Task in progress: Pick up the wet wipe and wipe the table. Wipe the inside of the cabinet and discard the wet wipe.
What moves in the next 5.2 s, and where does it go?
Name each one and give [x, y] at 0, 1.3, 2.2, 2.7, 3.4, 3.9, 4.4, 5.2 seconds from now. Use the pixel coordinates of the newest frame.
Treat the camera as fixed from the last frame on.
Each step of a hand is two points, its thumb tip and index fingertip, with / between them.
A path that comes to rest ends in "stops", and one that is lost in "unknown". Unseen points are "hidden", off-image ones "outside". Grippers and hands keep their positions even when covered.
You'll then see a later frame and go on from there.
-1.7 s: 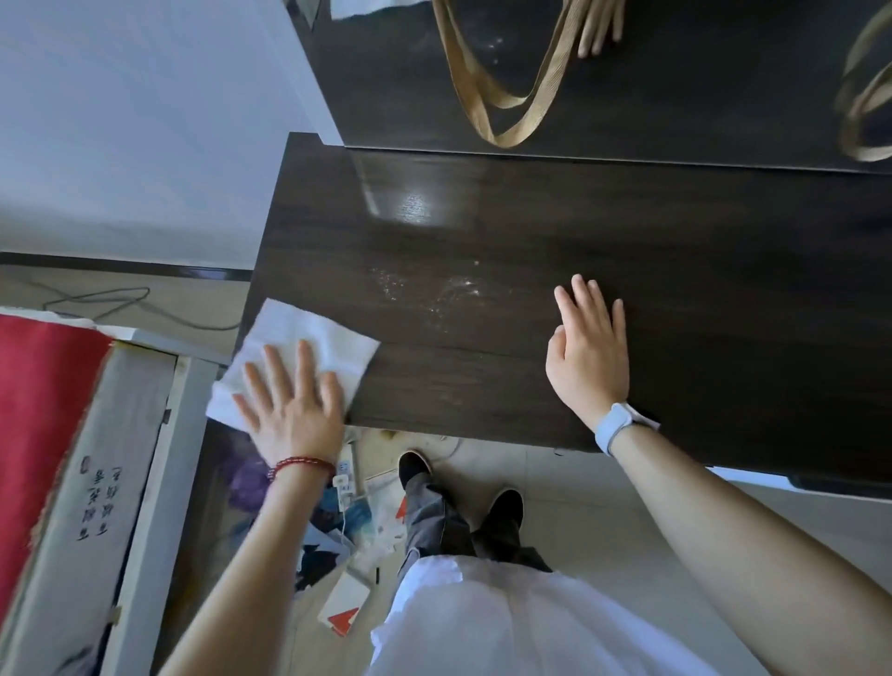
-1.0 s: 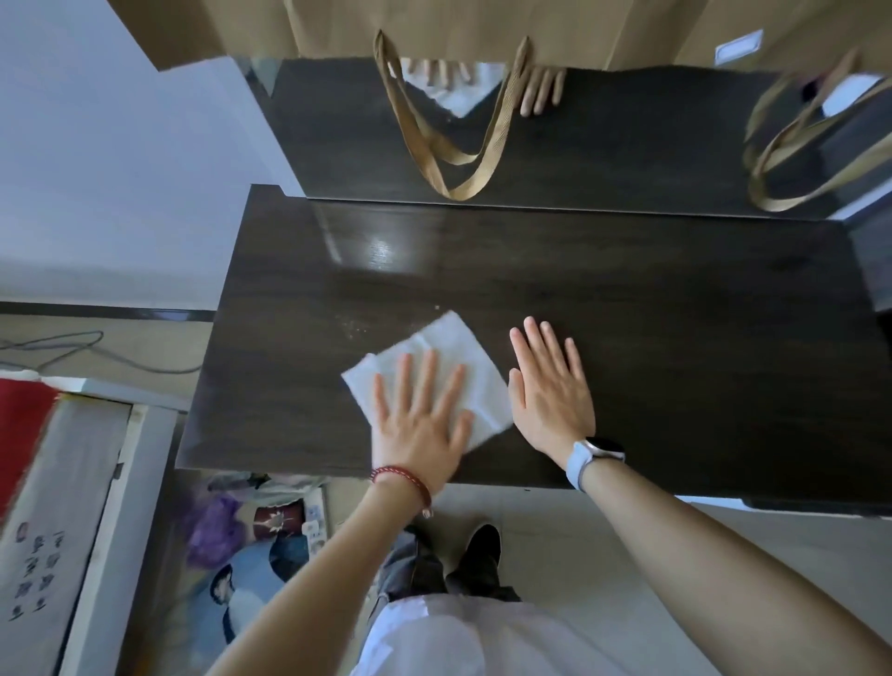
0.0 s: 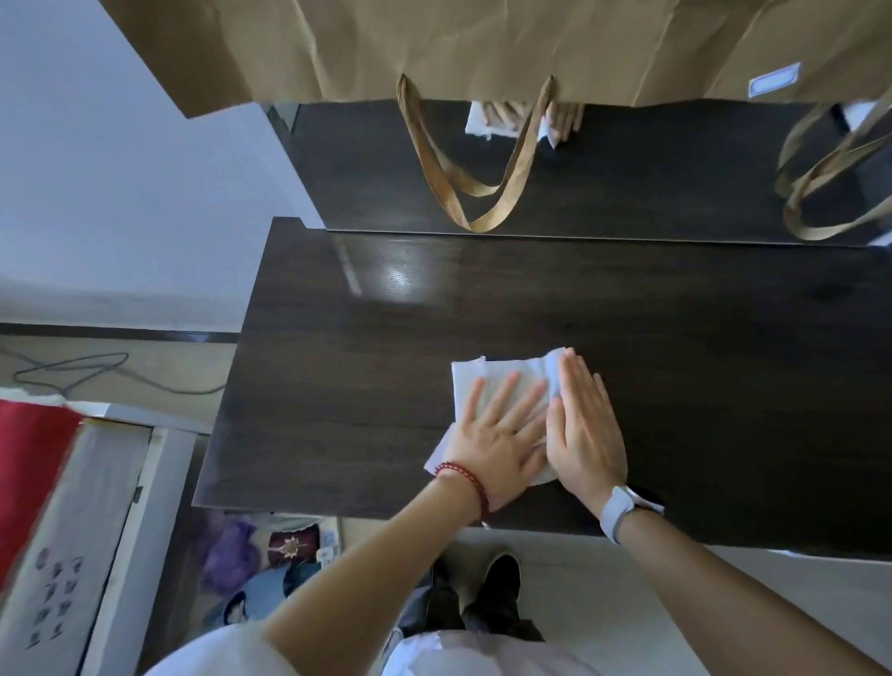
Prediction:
white wet wipe: [505, 404] [288, 331] [580, 466] [805, 435] outside outside outside outside
left hand: [549, 447]/[559, 395] [307, 354]/[298, 311] [593, 528]/[604, 486] [829, 472]/[842, 420] outside outside outside outside/[873, 529]
right hand: [555, 397]/[565, 353] [421, 437]/[432, 398] [674, 573]/[691, 539] outside outside outside outside outside

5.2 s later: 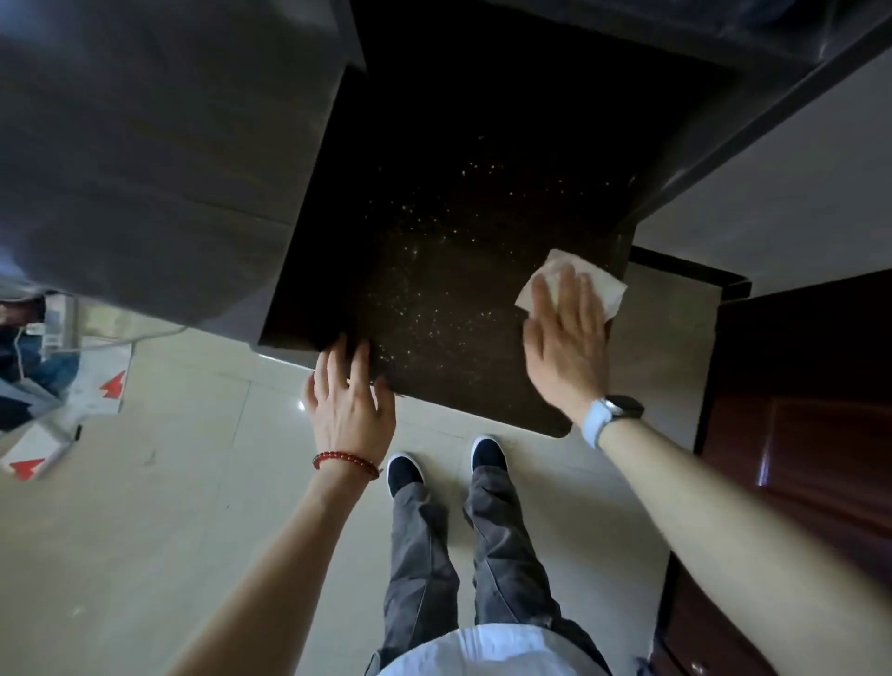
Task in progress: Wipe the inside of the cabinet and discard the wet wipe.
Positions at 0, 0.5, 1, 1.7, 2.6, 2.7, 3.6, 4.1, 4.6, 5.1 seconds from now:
white wet wipe: [571, 284] [520, 260] [513, 224] [471, 180] [416, 183] [390, 226] [434, 233] [452, 308] [523, 385] [388, 375]
left hand: [381, 380]/[362, 349] [374, 382]/[361, 347] [376, 378]/[361, 351] [376, 349]/[353, 329] [347, 399]/[341, 373] [338, 404]/[329, 380] [295, 400]/[289, 349] [311, 394]/[293, 347] [310, 401]/[290, 347] [267, 430]/[265, 386]
right hand: [529, 322]/[539, 277] [489, 306]/[483, 264] [477, 264]/[480, 218] [449, 222]/[437, 195] [403, 222]/[387, 173] [389, 272]/[368, 224] [412, 275]/[398, 236] [425, 343]/[425, 298] [482, 406]/[501, 365] [382, 406]/[365, 367]

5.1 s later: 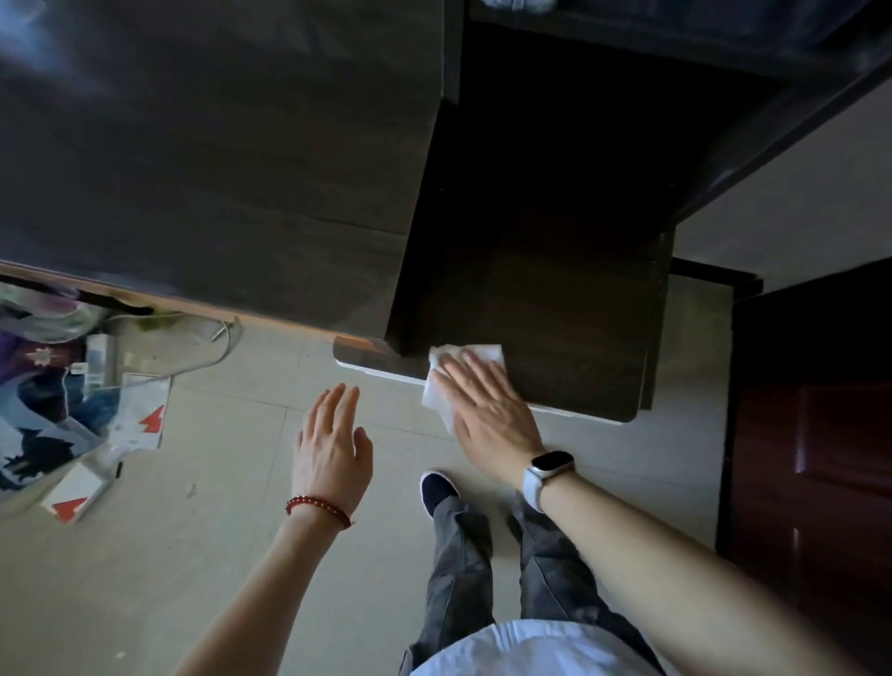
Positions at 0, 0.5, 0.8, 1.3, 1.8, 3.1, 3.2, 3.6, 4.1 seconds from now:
white wet wipe: [463, 374] [649, 282] [617, 327] [628, 166] [620, 162] [655, 260] [656, 282] [652, 300] [585, 281]
left hand: [356, 432]/[350, 392] [521, 366]/[516, 318] [533, 337]/[513, 282] [530, 338]/[510, 284] [528, 345]/[511, 289] [527, 337]/[500, 281] [526, 337]/[499, 281] [526, 337]/[500, 280] [490, 374]/[473, 347]
right hand: [461, 403]/[440, 369] [624, 296]/[645, 259] [591, 359]/[588, 323] [588, 187]/[617, 152] [597, 173]/[614, 137] [635, 286]/[650, 246] [625, 305]/[641, 262] [628, 327]/[634, 292] [546, 309]/[549, 266]

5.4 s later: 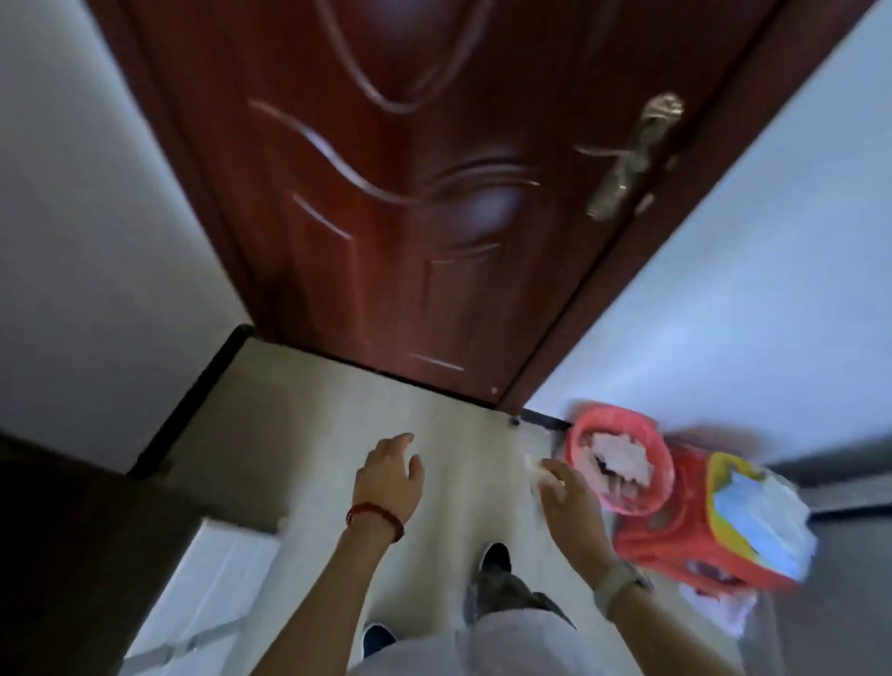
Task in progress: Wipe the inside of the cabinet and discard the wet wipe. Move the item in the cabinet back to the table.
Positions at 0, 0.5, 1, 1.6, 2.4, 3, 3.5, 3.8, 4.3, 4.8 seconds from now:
white wet wipe: [541, 474] [729, 451] [697, 421] hidden hidden hidden hidden hidden hidden hidden
left hand: [414, 457]/[410, 435] [662, 419]/[654, 402] [659, 401]/[655, 382] [580, 389]/[556, 379] outside outside outside outside unknown
right hand: [535, 477]/[533, 468] [736, 471]/[732, 455] [701, 422]/[692, 413] [650, 366]/[620, 369] outside outside outside outside unknown

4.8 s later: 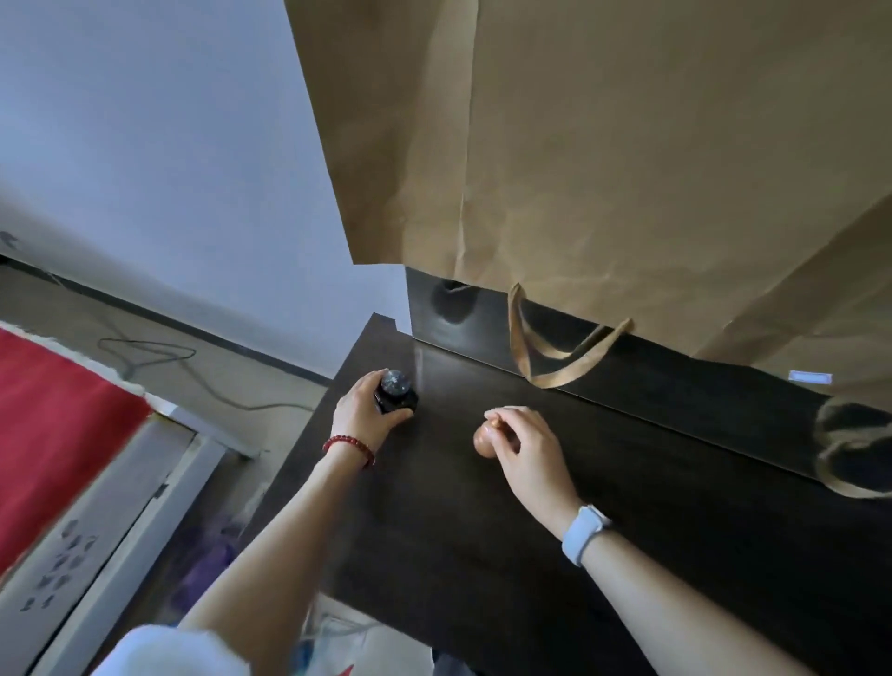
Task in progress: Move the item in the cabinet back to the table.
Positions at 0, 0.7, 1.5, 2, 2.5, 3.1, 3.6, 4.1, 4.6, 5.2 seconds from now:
black ink bottle: [394, 393] [397, 350] stops
small tan gourd: [488, 439] [476, 399] [886, 575] [886, 533] stops
storage box with white lid: outside outside outside outside outside outside outside outside outside [797, 637]
left hand: [411, 412]/[390, 374] [392, 372]/[389, 322] [805, 535]/[799, 484] [843, 567]/[825, 513] outside outside outside outside outside outside/[740, 588]
right hand: [491, 431]/[487, 420] [477, 388]/[476, 378] outside outside outside outside outside outside outside outside

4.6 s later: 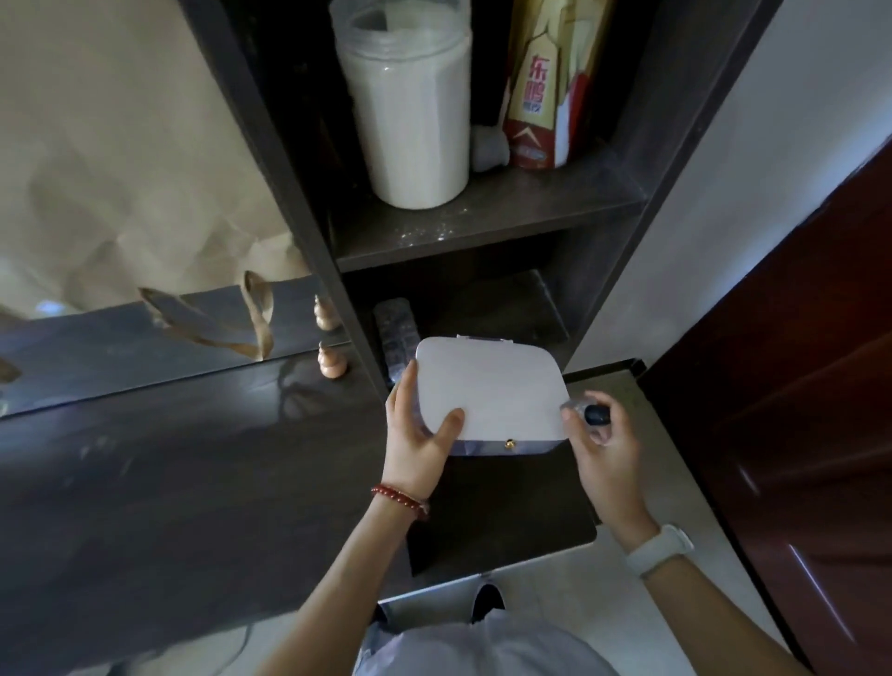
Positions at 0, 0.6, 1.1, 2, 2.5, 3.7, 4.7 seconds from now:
small clear bottle with black cap: [588, 414] [264, 477] [114, 495] [314, 417] [339, 393] [357, 363] [357, 363]
storage box with white lid: [491, 394] [192, 491] [102, 494] [92, 502] stops
clear plastic compartment case: [396, 334] [396, 334] [396, 334] [396, 334] [396, 334] [397, 367] [450, 467]
left hand: [468, 406]/[424, 357] [114, 529]/[96, 491] outside [161, 457]/[133, 424] [168, 466]/[135, 431] [210, 456]/[188, 416] [352, 456]/[352, 422]
right hand: [563, 414]/[575, 394] [243, 486]/[257, 461] [91, 503]/[112, 480] [308, 437]/[311, 404] [332, 442]/[327, 406] [409, 369]/[411, 385] [502, 485]/[505, 471]

